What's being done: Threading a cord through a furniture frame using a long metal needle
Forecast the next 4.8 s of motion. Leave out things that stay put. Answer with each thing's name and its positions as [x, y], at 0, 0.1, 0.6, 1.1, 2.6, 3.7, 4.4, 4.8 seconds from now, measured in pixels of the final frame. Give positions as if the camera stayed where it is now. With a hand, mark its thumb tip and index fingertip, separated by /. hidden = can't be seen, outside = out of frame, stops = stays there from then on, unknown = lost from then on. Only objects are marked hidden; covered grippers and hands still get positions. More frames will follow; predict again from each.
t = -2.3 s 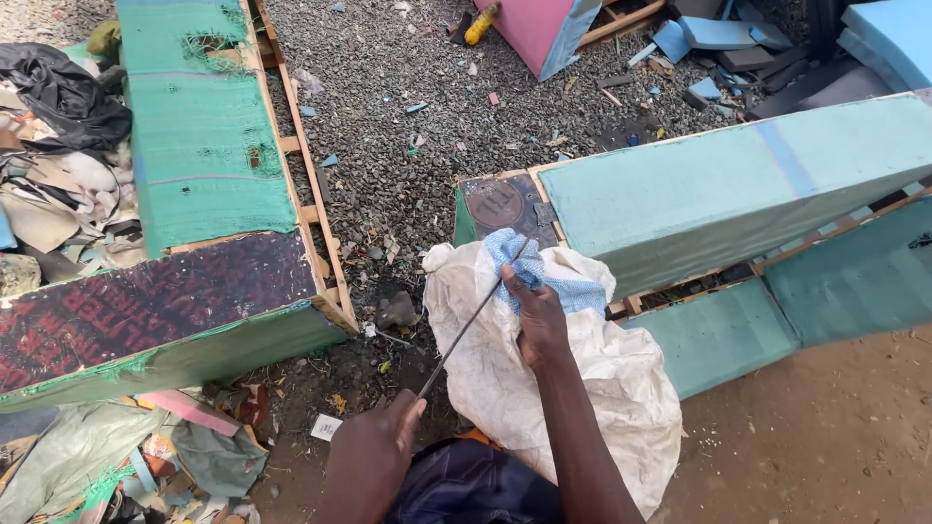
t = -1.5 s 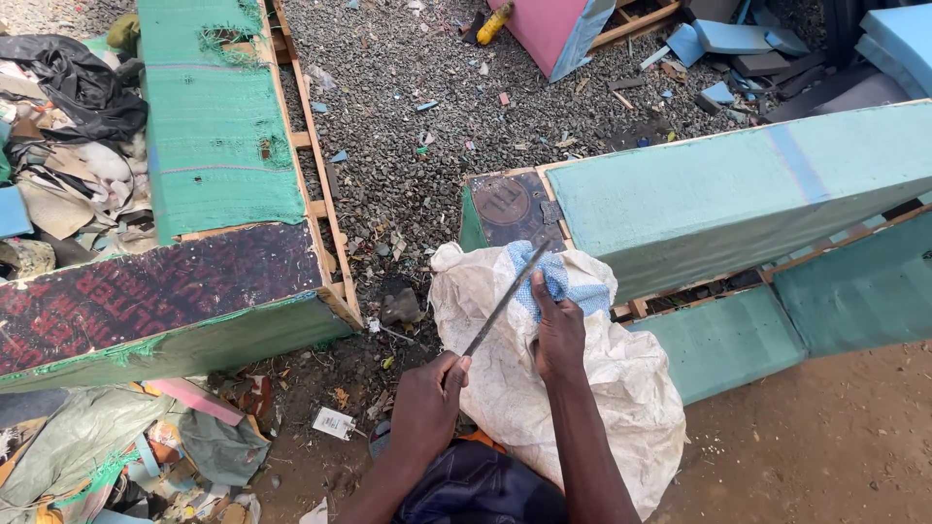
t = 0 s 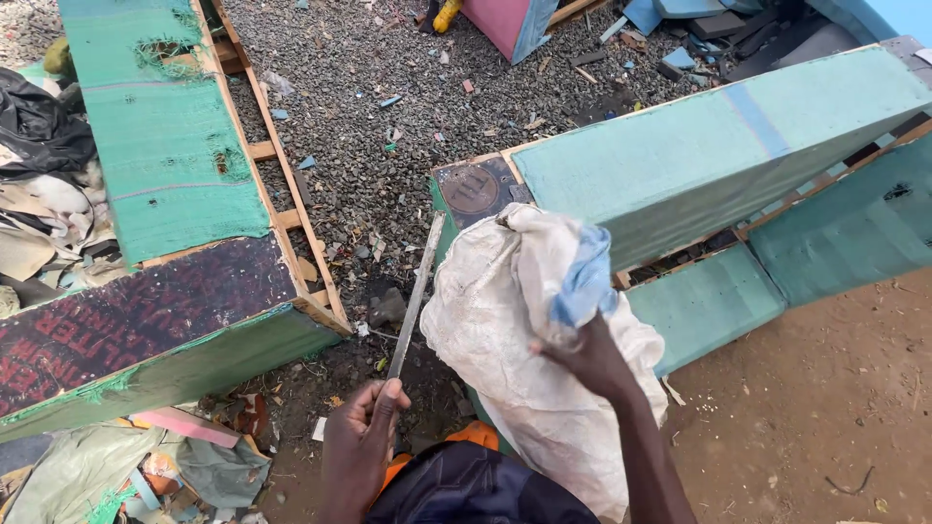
long thin metal blade: [414, 309] [420, 307] [327, 365] [319, 414] [437, 324] [447, 273] [430, 256] [439, 268]
white and blue woven sack: [536, 346] [544, 345] [665, 256] [97, 60] hidden [76, 257] stops
left hand: [399, 386]/[407, 414] [410, 385]/[418, 412] [335, 425]/[351, 451] [325, 422]/[323, 445] [442, 301]/[442, 317] [462, 250]/[441, 274] [440, 248]/[442, 282] [453, 270]/[433, 287]
right hand: [540, 349]/[569, 297] [520, 403]/[556, 378] [711, 232]/[708, 219] [19, 272]/outside [468, 338]/[463, 364] [463, 315]/[455, 352] [434, 303]/[426, 334] [440, 307]/[431, 339]

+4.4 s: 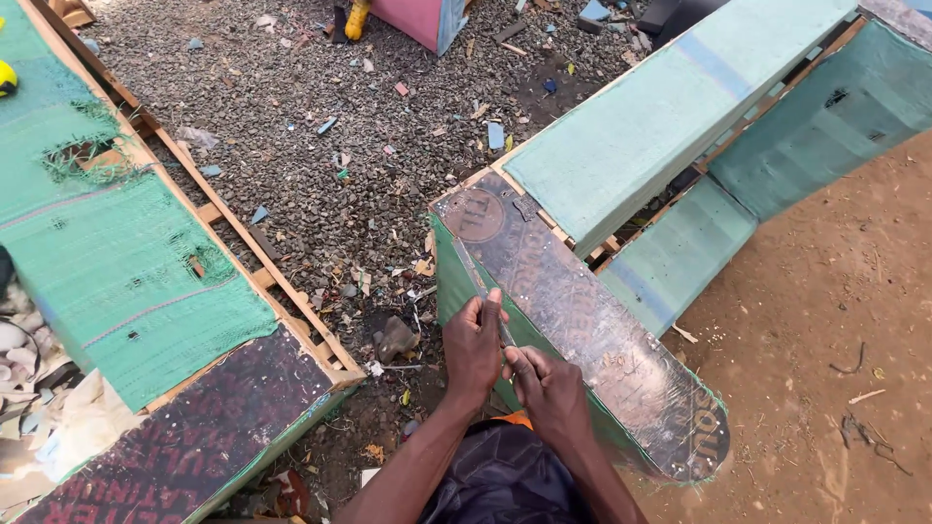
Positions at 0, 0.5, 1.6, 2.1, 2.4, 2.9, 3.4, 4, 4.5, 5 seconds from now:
long thin metal blade: [488, 303] [498, 311] [536, 330] [606, 342] [572, 329] [532, 331] [583, 312] [536, 334] [517, 329] [520, 341]
left hand: [497, 293]/[506, 324] [513, 309]/[497, 331] [544, 347]/[536, 368] [513, 347]/[496, 369] [509, 341]/[486, 306] [539, 335]/[532, 358] [490, 332]/[477, 356] [530, 327]/[528, 342] [542, 339]/[517, 352] [530, 345]/[534, 363]
right hand: [511, 351]/[510, 384] [516, 353]/[515, 386] [561, 368]/[555, 390] [618, 359]/[611, 376] [590, 359]/[583, 375] [558, 361]/[553, 384] [609, 351]/[601, 372] [557, 363]/[552, 385] [553, 368]/[549, 386] [555, 374]/[550, 395]

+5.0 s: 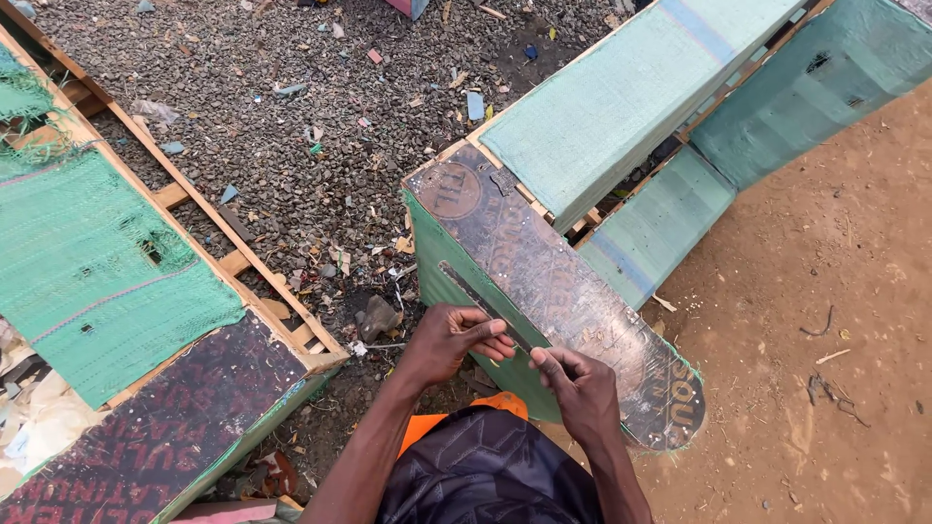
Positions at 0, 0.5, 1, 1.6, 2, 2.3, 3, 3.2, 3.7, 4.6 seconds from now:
long thin metal blade: [498, 320] [503, 314] [505, 311] [512, 319] [564, 293] [516, 304] [548, 292] [561, 285] [516, 290] [515, 297]
left hand: [508, 324]/[513, 342] [512, 334]/[508, 332] [512, 321]/[503, 328] [496, 335]/[495, 328] [462, 334]/[453, 272] [510, 299]/[509, 312] [484, 330]/[481, 331] [460, 324]/[465, 294] [518, 282]/[518, 298] [520, 284]/[513, 308]
right hand: [535, 352]/[530, 373] [541, 348]/[536, 362] [542, 345]/[537, 358] [545, 351]/[541, 367] [592, 329]/[587, 346] [547, 335]/[545, 353] [577, 331]/[575, 342] [592, 323]/[588, 334] [549, 332]/[551, 334] [547, 340]/[547, 343]

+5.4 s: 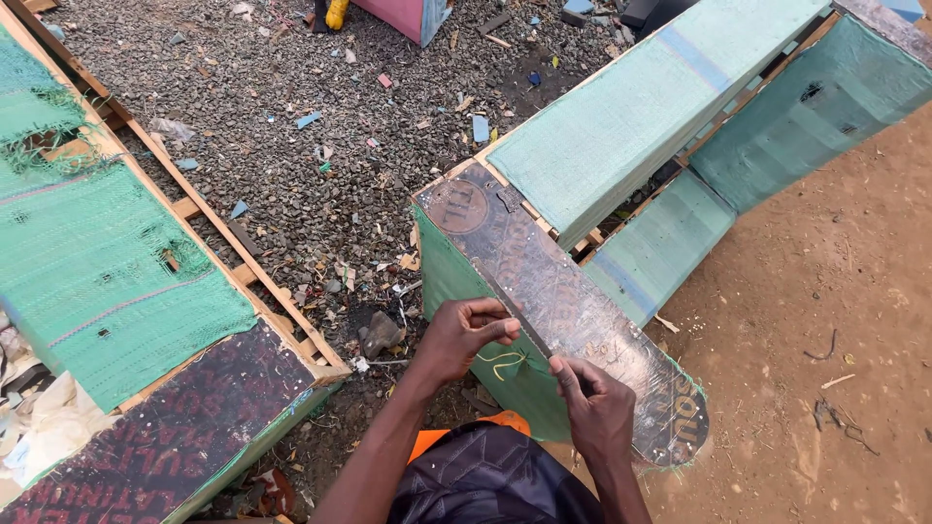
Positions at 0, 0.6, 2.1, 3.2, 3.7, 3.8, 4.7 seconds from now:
long thin metal blade: [524, 323] [544, 329] [526, 313] [519, 313] [509, 315] stops
left hand: [519, 326]/[518, 327] [498, 330]/[498, 341] [528, 299]/[510, 305] [502, 297]/[509, 318] [496, 311]/[505, 325] [495, 311]/[503, 325] [481, 311]/[493, 312]
right hand: [556, 364]/[550, 374] [566, 362]/[563, 369] [554, 349]/[558, 350] [551, 351]/[554, 347] [545, 355]/[550, 353] [542, 355]/[547, 352] [541, 356]/[542, 356]

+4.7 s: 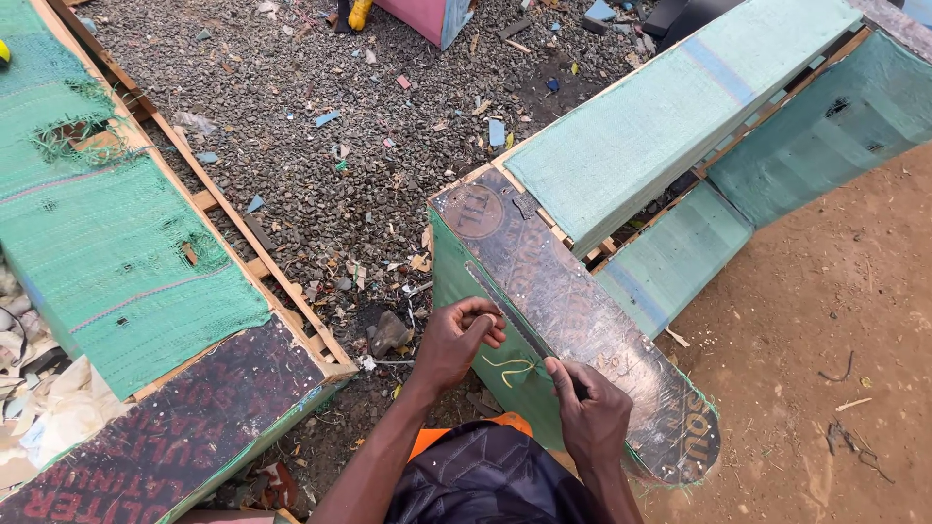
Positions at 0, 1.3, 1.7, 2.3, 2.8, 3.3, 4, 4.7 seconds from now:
long thin metal blade: [521, 323] [562, 306] [517, 317] [538, 314] [542, 321] [506, 335] [530, 329] [503, 322]
left hand: [491, 316]/[503, 318] [496, 333]/[484, 282] [524, 298]/[514, 317] [538, 312]/[539, 328] [540, 323]/[538, 343] [515, 311]/[517, 329] [535, 321]/[531, 340] [507, 317]/[502, 336]
right hand: [550, 365]/[551, 364] [589, 351]/[589, 348] [547, 349]/[535, 349] [550, 277]/[544, 302] [562, 280]/[557, 322] [597, 292]/[594, 300] [560, 269]/[557, 307] [632, 283]/[628, 289]

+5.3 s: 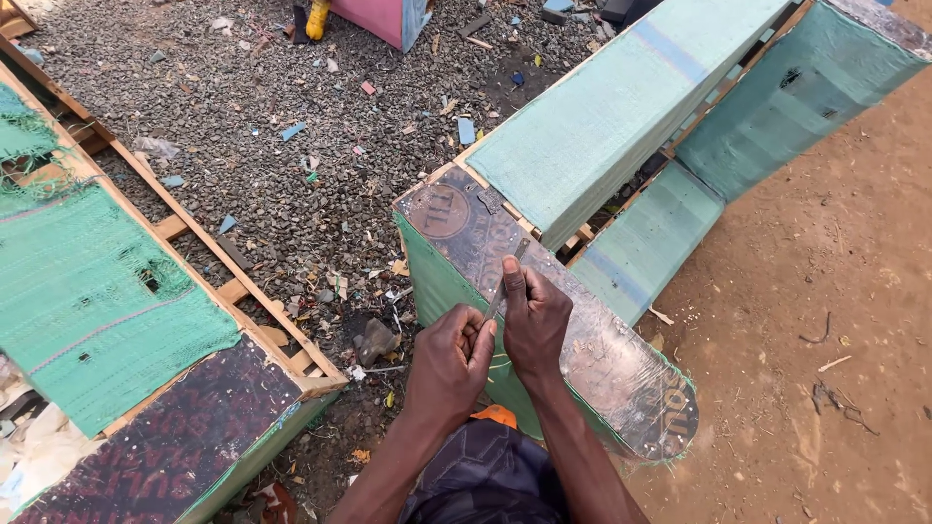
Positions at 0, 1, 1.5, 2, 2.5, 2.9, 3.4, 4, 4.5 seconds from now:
long thin metal blade: [486, 323] [462, 317] [476, 319] [418, 318] [462, 327] [374, 317] [460, 318] [481, 312] [481, 320]
left hand: [493, 324]/[478, 341] [468, 307]/[465, 329] [482, 319]/[477, 335] [428, 290]/[431, 306] [477, 312]/[469, 316] [390, 295]/[383, 300] [481, 329]/[460, 318] [486, 350]/[481, 362] [498, 341]/[478, 368]
right hand: [508, 264]/[519, 306] [518, 277]/[511, 271] [498, 271]/[503, 316] [561, 272]/[559, 275] [477, 270]/[474, 289] [546, 269]/[548, 259] [465, 285]/[474, 295] [476, 269]/[481, 306] [507, 257]/[492, 292]

